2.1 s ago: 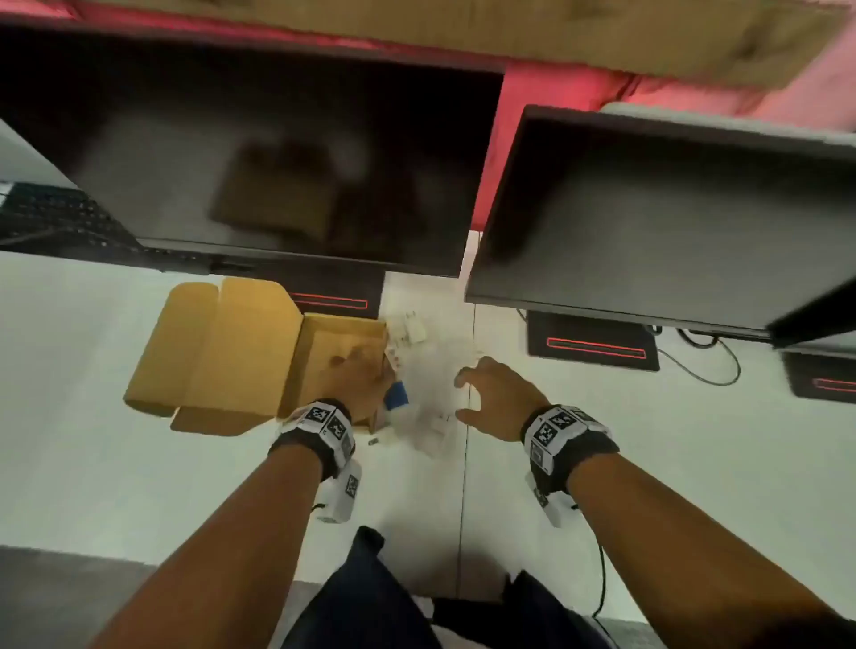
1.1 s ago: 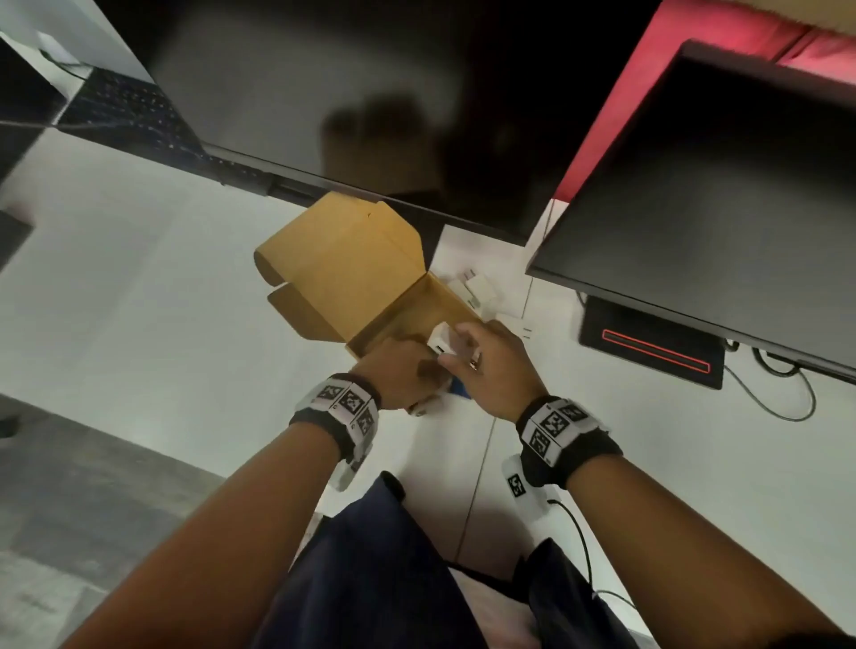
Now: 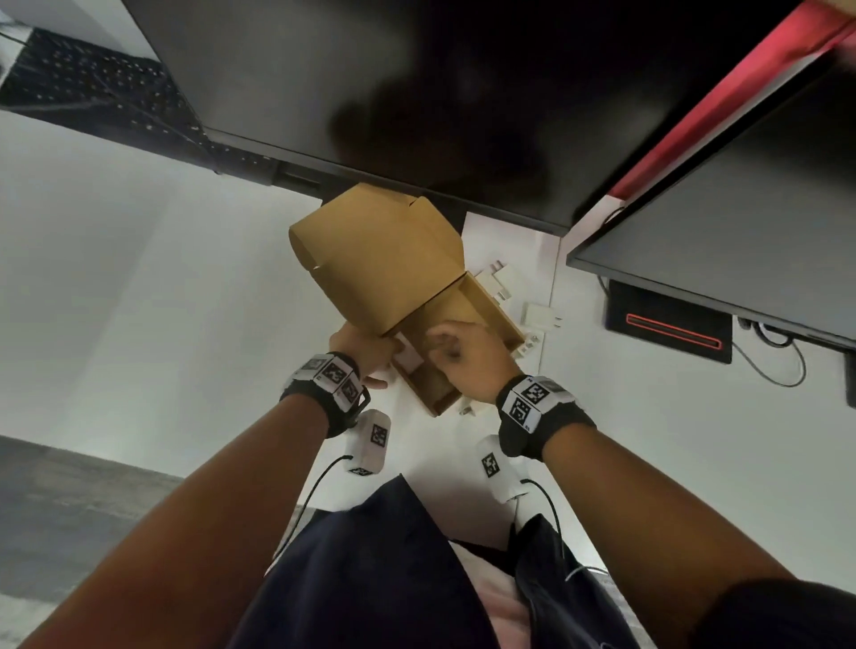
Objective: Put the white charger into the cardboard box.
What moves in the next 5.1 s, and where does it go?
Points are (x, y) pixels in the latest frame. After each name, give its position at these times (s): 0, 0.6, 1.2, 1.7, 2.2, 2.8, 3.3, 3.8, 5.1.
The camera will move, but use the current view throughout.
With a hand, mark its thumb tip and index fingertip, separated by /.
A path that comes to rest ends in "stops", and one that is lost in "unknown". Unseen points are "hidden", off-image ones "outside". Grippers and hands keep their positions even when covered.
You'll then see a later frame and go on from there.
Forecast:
white charger: (527, 345) (538, 353) (441, 344) (420, 333) stops
white charger: (506, 278) (506, 278) (506, 278) (506, 278) (510, 284) (515, 291) (454, 322) (436, 314) (435, 309)
left hand: (401, 347)/(393, 341) (392, 347)/(384, 352) (388, 359)/(385, 352) (411, 330)/(388, 347) (407, 330)/(380, 345) stops
right hand: (435, 353)/(425, 338) (531, 361)/(529, 339) (439, 357)/(452, 347) (434, 357)/(422, 334) (528, 305)/(495, 267) (507, 300)/(515, 272) (453, 333)/(466, 331) (450, 328)/(440, 312) (466, 313)/(467, 312)

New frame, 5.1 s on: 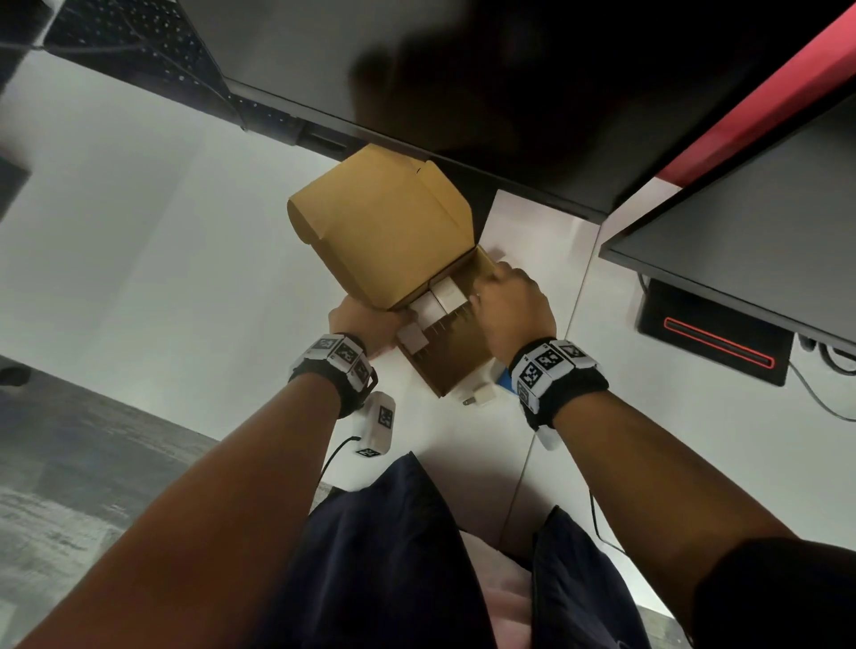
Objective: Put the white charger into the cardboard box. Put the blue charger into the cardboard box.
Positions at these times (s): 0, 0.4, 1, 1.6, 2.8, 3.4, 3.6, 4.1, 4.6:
white charger: (500, 265) (477, 292) (467, 275) stops
white charger: hidden hidden hidden (542, 288) (480, 297) (489, 302) stops
blue charger: (506, 380) (506, 380) (506, 380) (506, 380) (506, 380) (515, 377) (531, 360) (475, 306) (468, 311)
left hand: (415, 308)/(395, 318) (414, 307)/(392, 313) (413, 307)/(391, 319) (403, 322)/(388, 324) stops
right hand: (481, 298)/(484, 297) (486, 302)/(492, 305) (483, 302)/(481, 304) (538, 297)/(535, 286) (495, 316)/(494, 317) (503, 393)/(521, 345) (514, 369)/(532, 336) (454, 311)/(481, 311) (461, 317)/(472, 311)

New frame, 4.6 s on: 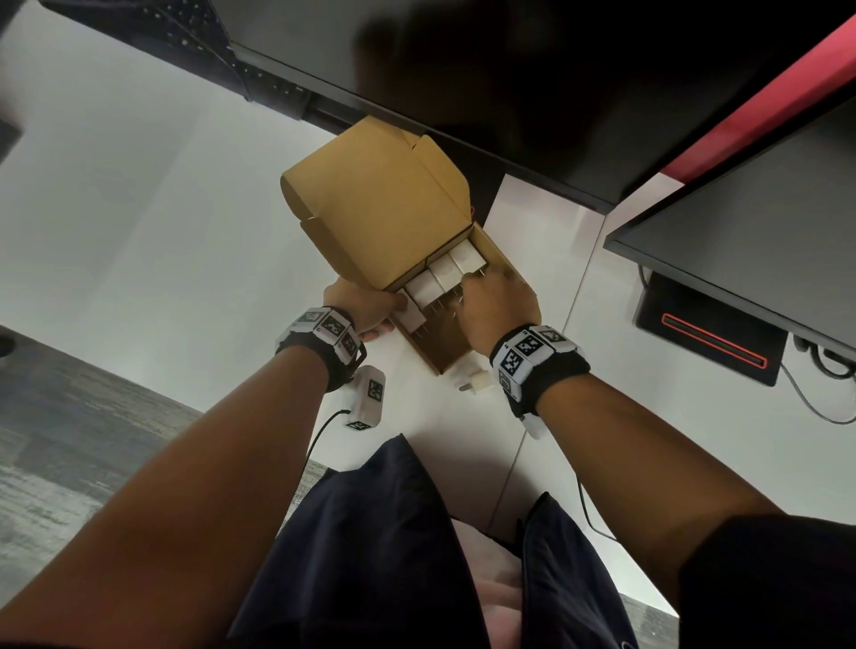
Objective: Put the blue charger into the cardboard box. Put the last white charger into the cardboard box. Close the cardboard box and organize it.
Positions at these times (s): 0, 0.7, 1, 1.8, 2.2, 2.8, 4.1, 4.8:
brown cardboard box: (443, 296) (443, 294) (443, 295) (445, 294) (452, 293) (444, 292) (442, 296) (442, 330)
blue charger: (471, 297) (464, 304) (461, 309) (471, 310) (481, 331) stops
small white charger: (480, 381) (480, 381) (480, 381) (480, 381) (477, 386) (468, 315) (448, 355) (448, 355)
left hand: (402, 303)/(390, 304) (401, 303)/(383, 300) (401, 304)/(384, 300) (402, 303)/(387, 301) (403, 305)/(389, 303) (396, 305)/(387, 305) (400, 301)/(387, 287) (344, 291)/(370, 297)
right hand: (461, 302)/(472, 297) (465, 312)/(473, 313) (458, 311)/(462, 295) (447, 304)/(462, 303) (461, 391)/(476, 377) (460, 327)/(460, 312) (488, 273)/(486, 249) (502, 284)/(490, 301)

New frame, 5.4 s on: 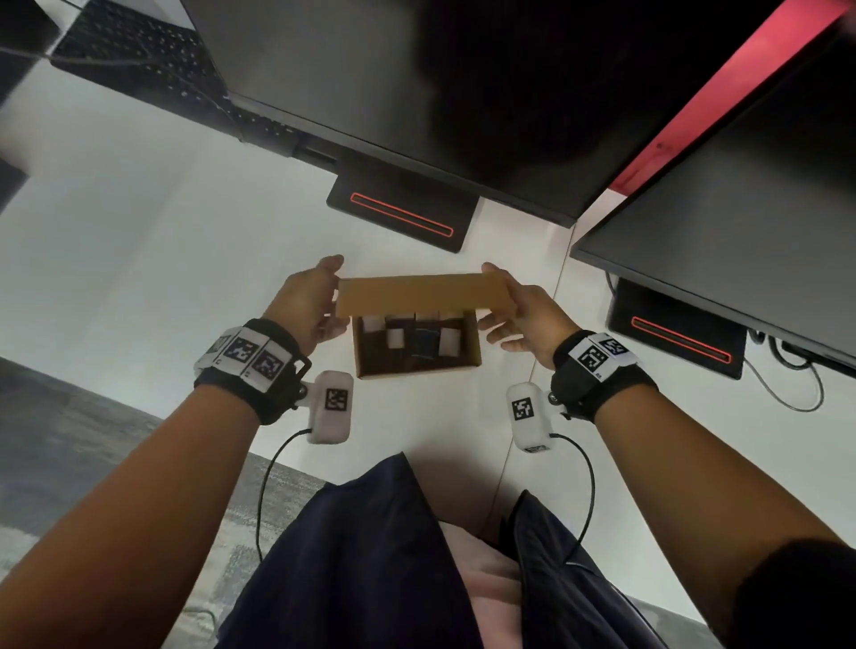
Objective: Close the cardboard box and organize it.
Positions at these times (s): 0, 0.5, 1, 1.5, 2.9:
brown cardboard box: (415, 325) (418, 322) (425, 333) (448, 334) (529, 314)
left hand: (341, 263)/(349, 280) (357, 256)/(355, 281) (390, 298)/(365, 322) (422, 309)/(394, 326) (459, 335)/(457, 323)
right hand: (488, 267)/(474, 303) (492, 298)/(484, 320) (464, 343)/(479, 355) (491, 387)/(505, 376) (566, 364)/(571, 335)

